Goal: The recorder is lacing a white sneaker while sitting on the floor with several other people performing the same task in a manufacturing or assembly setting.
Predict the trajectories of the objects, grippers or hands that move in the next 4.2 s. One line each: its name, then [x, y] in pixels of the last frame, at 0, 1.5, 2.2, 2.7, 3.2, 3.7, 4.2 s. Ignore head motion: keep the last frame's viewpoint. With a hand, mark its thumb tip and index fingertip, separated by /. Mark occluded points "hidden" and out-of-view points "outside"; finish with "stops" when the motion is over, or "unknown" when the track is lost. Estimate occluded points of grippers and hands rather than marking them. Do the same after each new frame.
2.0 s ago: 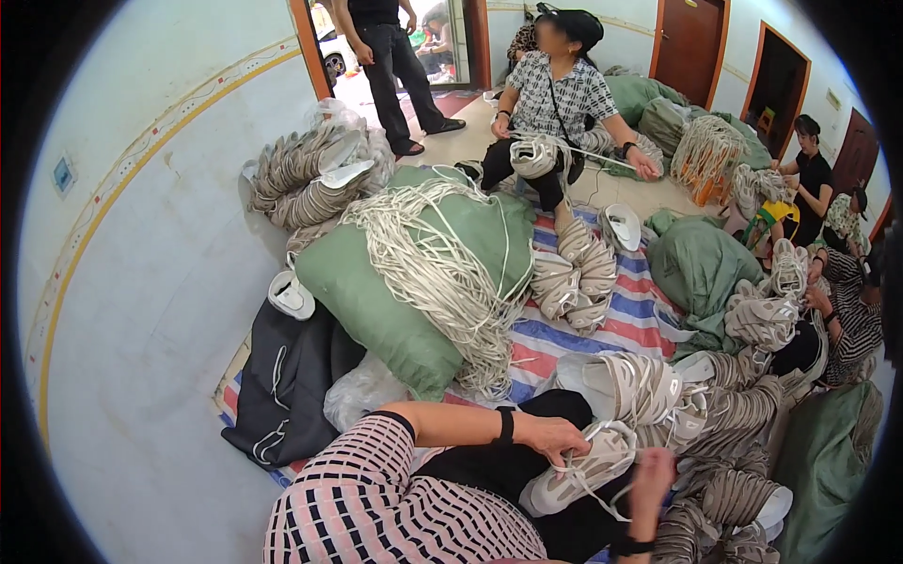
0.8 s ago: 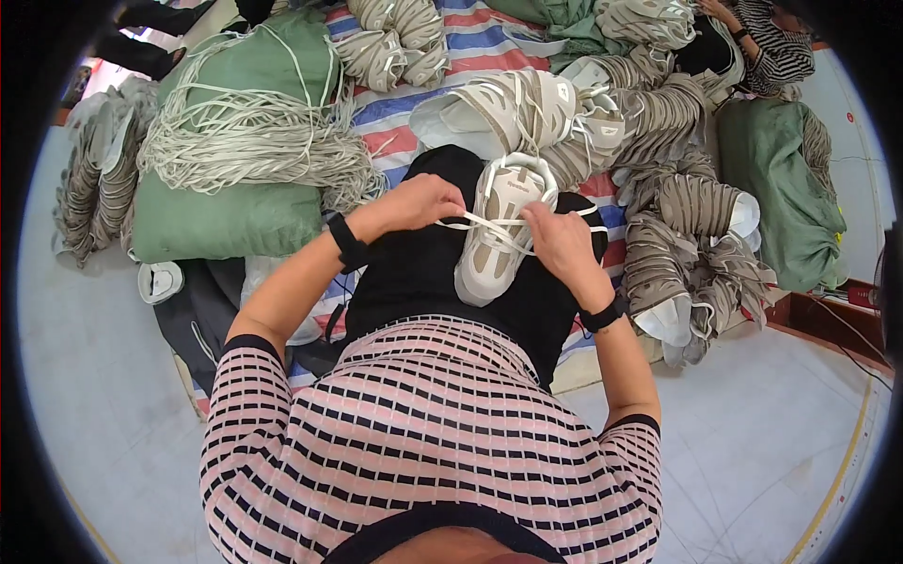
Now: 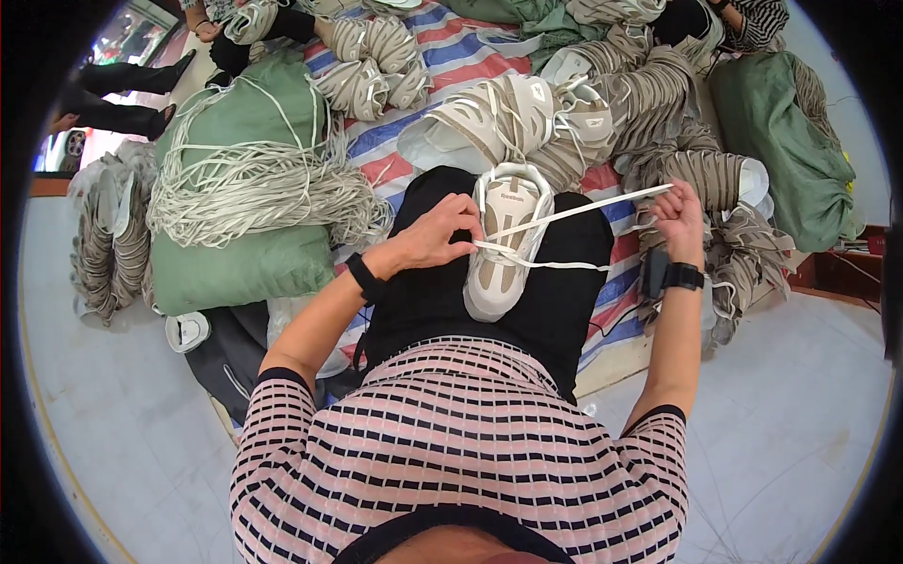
white shoelace: [505, 243] [518, 251] [504, 246] [498, 239] [506, 237] [506, 245] [518, 262]
left hand: [472, 251]/[472, 240] [515, 235]/[513, 222] [395, 171]/[402, 176] [345, 220]/[331, 228] [456, 206]/[444, 202] [498, 217]/[493, 213] [510, 241]/[515, 235]
right hand: [675, 174]/[684, 197] [578, 262]/[582, 248] [557, 226]/[555, 221] [547, 294]/[544, 297] [653, 303]/[654, 303] [549, 238]/[549, 234] [536, 256]/[540, 255]

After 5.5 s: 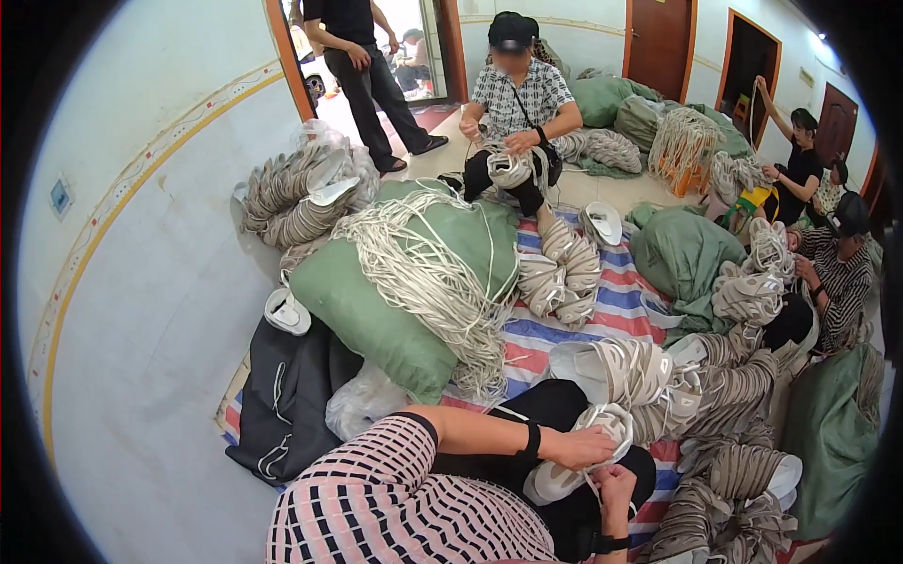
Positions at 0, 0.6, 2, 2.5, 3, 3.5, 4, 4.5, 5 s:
white shoelace: [583, 474] [583, 473] [577, 457] [578, 453] [581, 458] [579, 455] [583, 438] [567, 453] [580, 453]
left hand: [589, 467]/[597, 462] [587, 467]/[591, 465] [433, 263]/[436, 265] [563, 418]/[571, 412] [581, 448]/[586, 440] [600, 410]/[599, 401] [591, 361]/[570, 381] [391, 232]/[400, 230] [348, 287]/[349, 282]
right hand: [597, 470]/[595, 472] [602, 468]/[621, 447] [597, 481]/[595, 470] [597, 471]/[602, 464] [606, 479]/[609, 462] [609, 478]/[602, 462] [578, 458]/[580, 446] [746, 482]/[741, 484] outside

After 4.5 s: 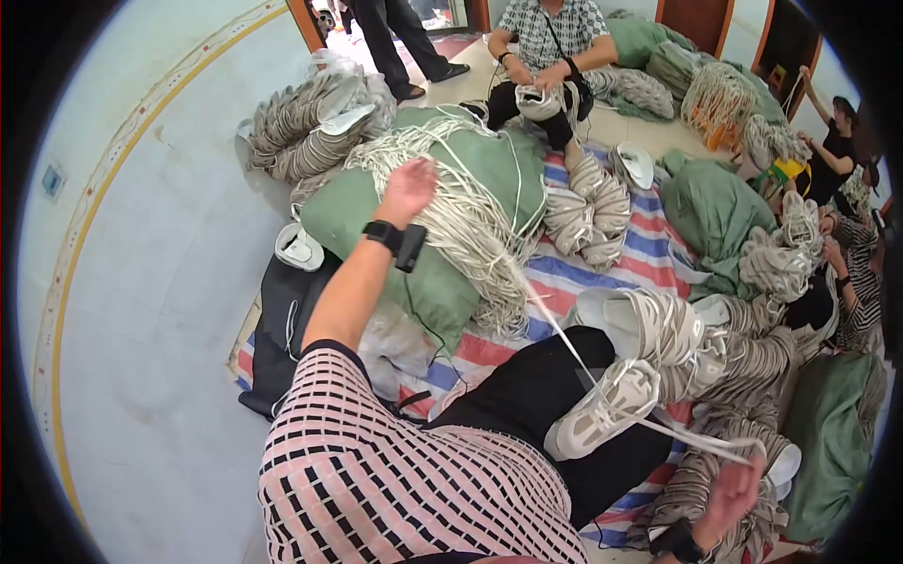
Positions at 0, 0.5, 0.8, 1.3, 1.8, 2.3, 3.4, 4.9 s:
left hand: [417, 157]/[427, 155] [367, 216]/[368, 211] [354, 217]/[356, 214] [568, 301]/[568, 302] [593, 388]/[595, 384] [601, 391]/[599, 396] [594, 391]/[590, 393] [585, 398]/[606, 381]
right hand: [757, 467]/[754, 468] outside outside [706, 522]/[713, 517] [627, 392]/[629, 387] [619, 397]/[618, 390] [610, 400]/[611, 390] [607, 395]/[607, 391]

